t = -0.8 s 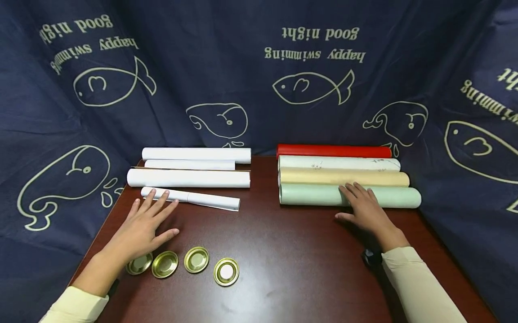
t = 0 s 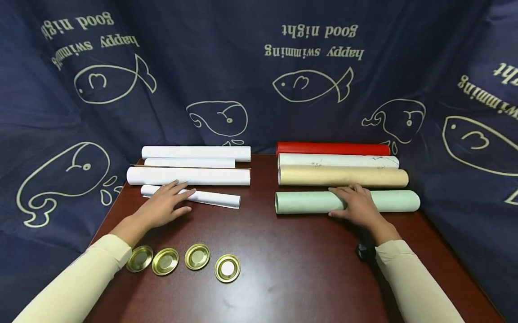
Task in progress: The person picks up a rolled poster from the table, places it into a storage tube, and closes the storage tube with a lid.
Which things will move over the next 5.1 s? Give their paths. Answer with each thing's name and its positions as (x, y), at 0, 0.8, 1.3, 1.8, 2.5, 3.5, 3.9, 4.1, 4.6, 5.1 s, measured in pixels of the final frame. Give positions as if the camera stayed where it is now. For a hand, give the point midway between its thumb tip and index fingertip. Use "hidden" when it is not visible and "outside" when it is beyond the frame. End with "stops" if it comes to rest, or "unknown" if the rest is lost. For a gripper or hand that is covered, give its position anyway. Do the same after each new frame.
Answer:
rolled white poster: (191, 196) (192, 198) (193, 197) (184, 199) (198, 198) (224, 204) (230, 203) (231, 204) (236, 205) (228, 212)
mint green storage tube: (347, 202) (348, 207) (350, 206) (341, 200) (332, 199) (320, 201) (327, 204) (327, 205) (328, 206) (319, 209)
left hand: (196, 200) (199, 199) (200, 196) (194, 199) (210, 199) (233, 204) (199, 207) (189, 210) (195, 208) (224, 214)
right hand: (334, 202) (334, 208) (335, 207) (327, 203) (318, 203) (308, 205) (316, 206) (317, 208) (317, 210) (308, 212)

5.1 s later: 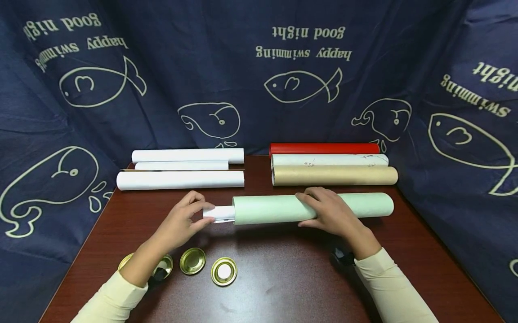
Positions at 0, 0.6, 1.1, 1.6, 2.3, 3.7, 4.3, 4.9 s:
mint green storage tube: (313, 207) (312, 207) (316, 206) (316, 206) (314, 211) (313, 211) (339, 194) (340, 194)
gold metal lid: (224, 272) (224, 272) (224, 272) (224, 270) (223, 256) (237, 213) (271, 197) (273, 196)
left hand: (218, 216) (234, 216) (231, 244) (236, 272) (236, 258) (244, 211) (193, 177) (182, 177)
right hand: (302, 211) (301, 212) (307, 209) (308, 209) (304, 215) (303, 214) (326, 196) (324, 175)

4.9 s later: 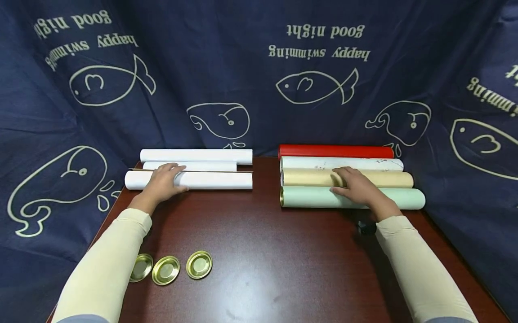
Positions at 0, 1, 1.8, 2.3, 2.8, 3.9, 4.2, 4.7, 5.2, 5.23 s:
long rolled white poster: (189, 180) (187, 184) (185, 189) (189, 189) (190, 186) (196, 194) (194, 195) (198, 200) (214, 209) (216, 209)
pale gold storage tube: (347, 179) (347, 179) (348, 181) (346, 174) (353, 169) (356, 203) (357, 203) (348, 207) (343, 209) (343, 209)
left hand: (190, 178) (187, 185) (192, 189) (194, 189) (194, 187) (196, 196) (194, 197) (207, 201) (227, 212) (228, 213)
right hand: (336, 180) (336, 179) (334, 180) (334, 173) (334, 169) (341, 203) (342, 205) (335, 209) (329, 212) (328, 212)

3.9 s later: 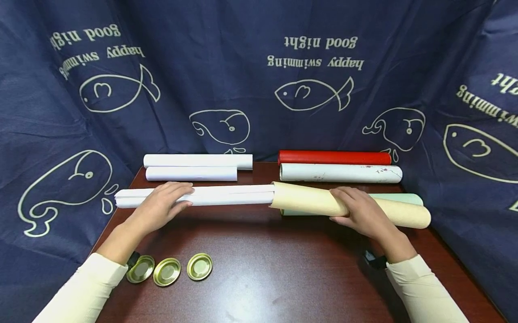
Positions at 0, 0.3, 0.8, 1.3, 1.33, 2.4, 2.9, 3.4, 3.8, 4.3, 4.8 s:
long rolled white poster: (196, 196) (194, 196) (197, 200) (213, 210) (214, 210) (236, 209) (235, 211) (232, 214) (234, 211) (242, 214) (247, 216)
pale gold storage tube: (350, 205) (351, 206) (343, 209) (338, 211) (338, 212) (335, 214) (337, 215) (331, 215) (333, 215) (328, 217) (328, 217)
left hand: (196, 198) (195, 199) (206, 203) (226, 214) (227, 214) (213, 214) (202, 211) (236, 216) (233, 210) (244, 213) (256, 215)
right hand: (337, 206) (338, 208) (331, 212) (325, 214) (324, 214) (319, 216) (321, 217) (316, 218) stops

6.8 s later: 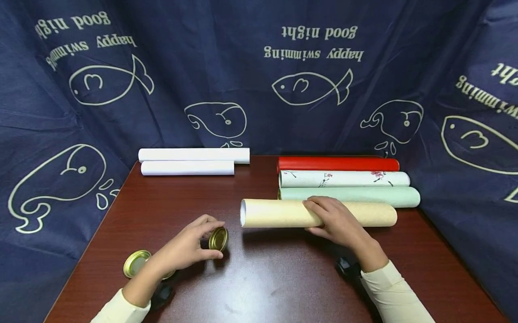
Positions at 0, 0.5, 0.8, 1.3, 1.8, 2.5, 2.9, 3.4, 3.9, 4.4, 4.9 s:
short rolled white poster: (188, 168) (188, 168) (188, 168) (188, 168) (188, 168) (187, 167) (187, 168) (188, 171) (185, 177) (178, 188) (176, 193)
pale gold storage tube: (319, 214) (316, 219) (318, 219) (327, 219) (356, 213) (352, 201) (349, 197) stops
white floral storage tube: (344, 179) (344, 179) (344, 179) (344, 179) (344, 179) (344, 179) (344, 179) (344, 179) (344, 179) (327, 160) (318, 161)
gold metal lid: (219, 240) (238, 220) (239, 222) (251, 223) (282, 214) (281, 202) (281, 196) stops
left hand: (228, 241) (245, 221) (247, 222) (242, 219) (191, 187) (183, 169) (186, 169) (187, 174) (187, 176) (182, 189) (181, 195)
right hand: (311, 217) (307, 222) (308, 223) (317, 223) (343, 215) (340, 202) (337, 197) (337, 191) (338, 167) (334, 160) (318, 161)

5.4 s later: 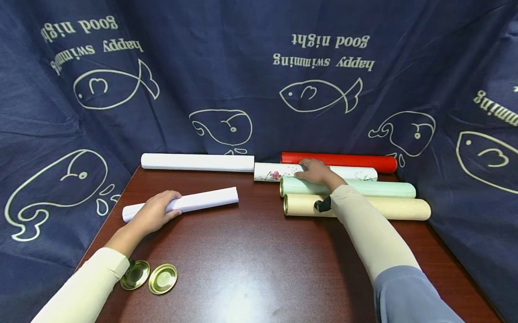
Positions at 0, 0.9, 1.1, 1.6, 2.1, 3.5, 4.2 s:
short rolled white poster: (181, 205) (189, 206) (189, 207) (187, 209) (188, 206) (194, 210) (202, 218)
white floral storage tube: (316, 173) (304, 174) (303, 174) (302, 170) (307, 164) (361, 219) (365, 231)
left hand: (185, 205) (192, 207) (192, 208) (190, 209) (192, 206) (196, 213) (203, 220)
right hand: (301, 168) (278, 172) (278, 174) (279, 167) (286, 157) (319, 201) (319, 219)

